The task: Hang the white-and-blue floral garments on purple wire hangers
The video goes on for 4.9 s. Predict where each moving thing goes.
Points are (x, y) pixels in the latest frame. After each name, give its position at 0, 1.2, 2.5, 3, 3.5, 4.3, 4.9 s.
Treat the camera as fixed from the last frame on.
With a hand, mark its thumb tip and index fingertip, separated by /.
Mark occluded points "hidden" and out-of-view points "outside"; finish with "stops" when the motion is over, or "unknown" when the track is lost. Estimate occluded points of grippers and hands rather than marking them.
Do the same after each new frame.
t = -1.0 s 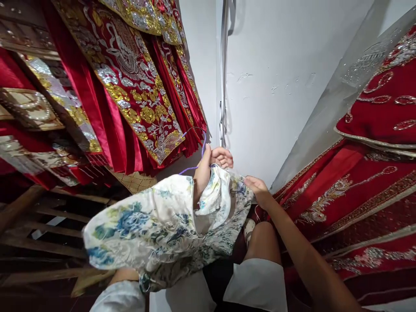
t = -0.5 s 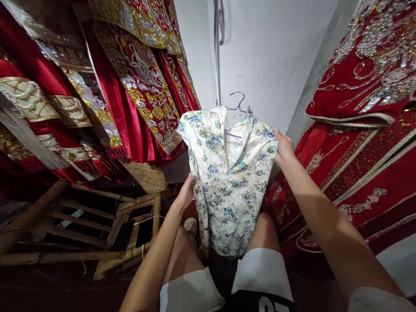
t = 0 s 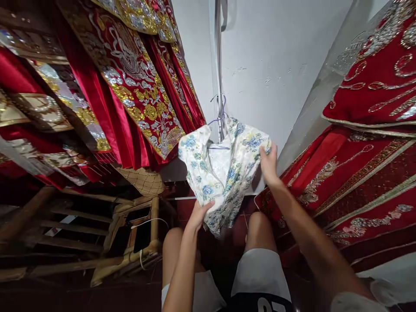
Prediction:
white-and-blue floral top: (222, 172) (214, 167) (222, 156) (229, 166) (233, 207) (214, 177) (215, 141)
purple wire hanger: (221, 134) (219, 123) (219, 123) (219, 123) (219, 123) (219, 123) (237, 94)
left hand: (216, 202)/(211, 193) (219, 201)/(206, 192) (195, 124)/(197, 127) (202, 171)/(203, 172) (244, 178)/(246, 182) (192, 180)/(186, 187) (193, 126)/(193, 137)
right hand: (258, 150)/(262, 148) (223, 196)/(223, 204) (226, 159)/(226, 165) (233, 179)/(231, 186) (236, 168)/(228, 180) (227, 145)/(221, 138) (238, 142)/(233, 138)

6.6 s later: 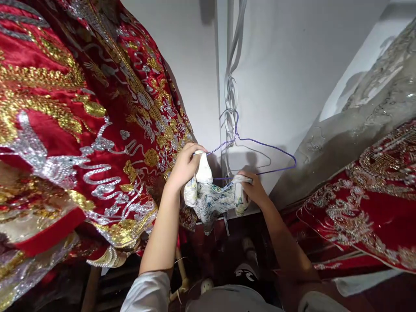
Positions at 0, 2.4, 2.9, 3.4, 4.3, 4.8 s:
white-and-blue floral top: (213, 196) (229, 242) (239, 194) (221, 191) (249, 176) (237, 176)
purple wire hanger: (242, 156) hidden hidden (254, 150) stops
right hand: (239, 182)/(237, 184) (306, 258)/(279, 237) (270, 188)/(261, 194) (243, 204)/(248, 214) (246, 192)/(252, 206) (241, 147)/(237, 159)

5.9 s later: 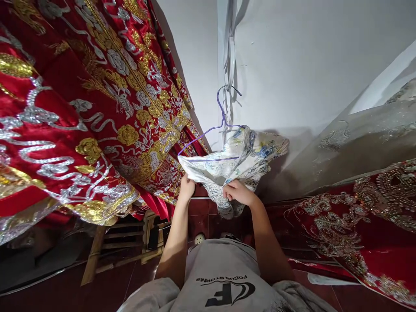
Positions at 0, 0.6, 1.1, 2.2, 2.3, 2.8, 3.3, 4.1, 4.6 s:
white-and-blue floral top: (231, 169) (239, 214) (223, 198) (228, 182) (228, 181) (229, 177) (226, 175) (241, 179) (243, 225)
purple wire hanger: (223, 142) (223, 142) (223, 142) (234, 141) (235, 141) (231, 141) (222, 138) (228, 149) (253, 161)
left hand: (199, 176)/(197, 175) (244, 197)/(246, 196) (210, 197)/(205, 202) (197, 151)/(197, 144) (197, 151)/(198, 144) (187, 135)/(192, 133) (203, 127)/(204, 127) (216, 123)/(213, 136) (268, 124)/(262, 137)
right hand: (224, 190)/(225, 199) (239, 178)/(229, 188) (238, 166)/(234, 153) (265, 170)/(274, 143) (267, 167)/(278, 139) (275, 166)/(272, 162) (255, 144)/(251, 150) (276, 189)/(259, 171) (306, 205)/(261, 194)

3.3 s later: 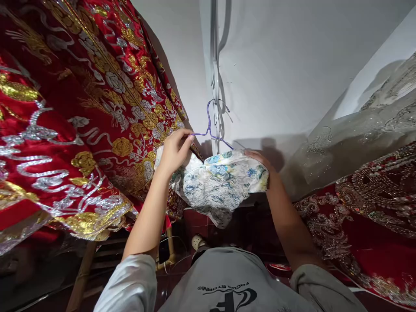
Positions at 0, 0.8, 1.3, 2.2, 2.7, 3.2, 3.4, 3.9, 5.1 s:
white-and-blue floral top: (218, 182) (231, 185) (233, 231) (212, 176) (209, 181) (210, 180) (211, 179) (234, 175) (214, 166)
purple wire hanger: (211, 147) (216, 157) (241, 168) (216, 148) (219, 147) stops
left hand: (194, 137)/(195, 137) (204, 134)/(203, 146) (250, 133)/(247, 145) (218, 115)/(223, 114) (199, 180)/(203, 186) (190, 187)/(187, 183) (190, 191)/(177, 187) (220, 204)/(221, 208) (200, 139)/(203, 140)
right hand: (243, 152)/(241, 157) (264, 193)/(249, 177) (292, 207)/(251, 199) (270, 198)/(241, 196) (226, 182)/(226, 187) (219, 183)/(221, 195) (225, 187)/(227, 200) (215, 200)/(218, 212) (220, 158)/(220, 167)

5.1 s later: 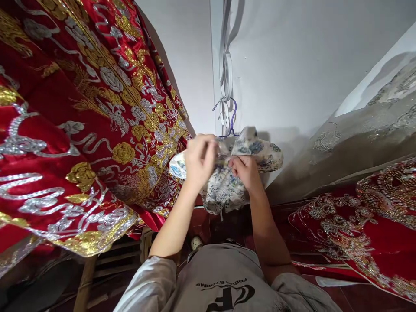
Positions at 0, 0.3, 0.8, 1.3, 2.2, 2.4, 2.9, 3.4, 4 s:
white-and-blue floral top: (226, 170) (221, 176) (252, 195) (258, 224) (223, 204) (228, 199) (229, 202) (217, 206) (213, 200)
purple wire hanger: (229, 140) (229, 140) (229, 140) (229, 140) (229, 140) (229, 140) (229, 140) (229, 140) (237, 154)
left hand: (212, 143)/(214, 143) (163, 165)/(167, 170) (240, 195)/(241, 197) unknown
right hand: (231, 160)/(231, 171) (226, 186)/(229, 196) (240, 183)/(234, 189) (256, 208)/(261, 206) (251, 179)/(247, 179) (254, 178)/(251, 179) (248, 175)/(247, 179) (243, 173)/(245, 177) (234, 176)/(234, 178)

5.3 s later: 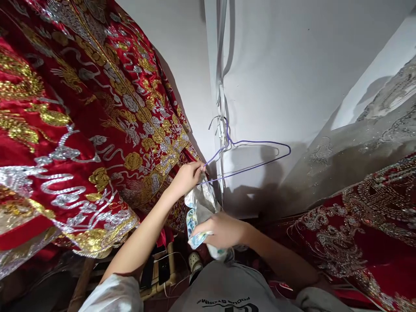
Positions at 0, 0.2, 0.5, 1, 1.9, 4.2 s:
white-and-blue floral top: (205, 215) (195, 219) (184, 233) (208, 212) (212, 203) (138, 225)
purple wire hanger: (240, 159) (240, 159) (237, 159) (233, 161) (233, 164) hidden
left hand: (202, 168)/(205, 174) (203, 168)/(205, 173) (202, 168)/(205, 172) (196, 166)/(200, 170) (206, 156)/(207, 148) unknown
right hand: (203, 239)/(191, 242) (192, 238)/(173, 243) (187, 245)/(164, 260) (218, 195)/(211, 190) (230, 182)/(225, 181) (248, 247)/(240, 212)

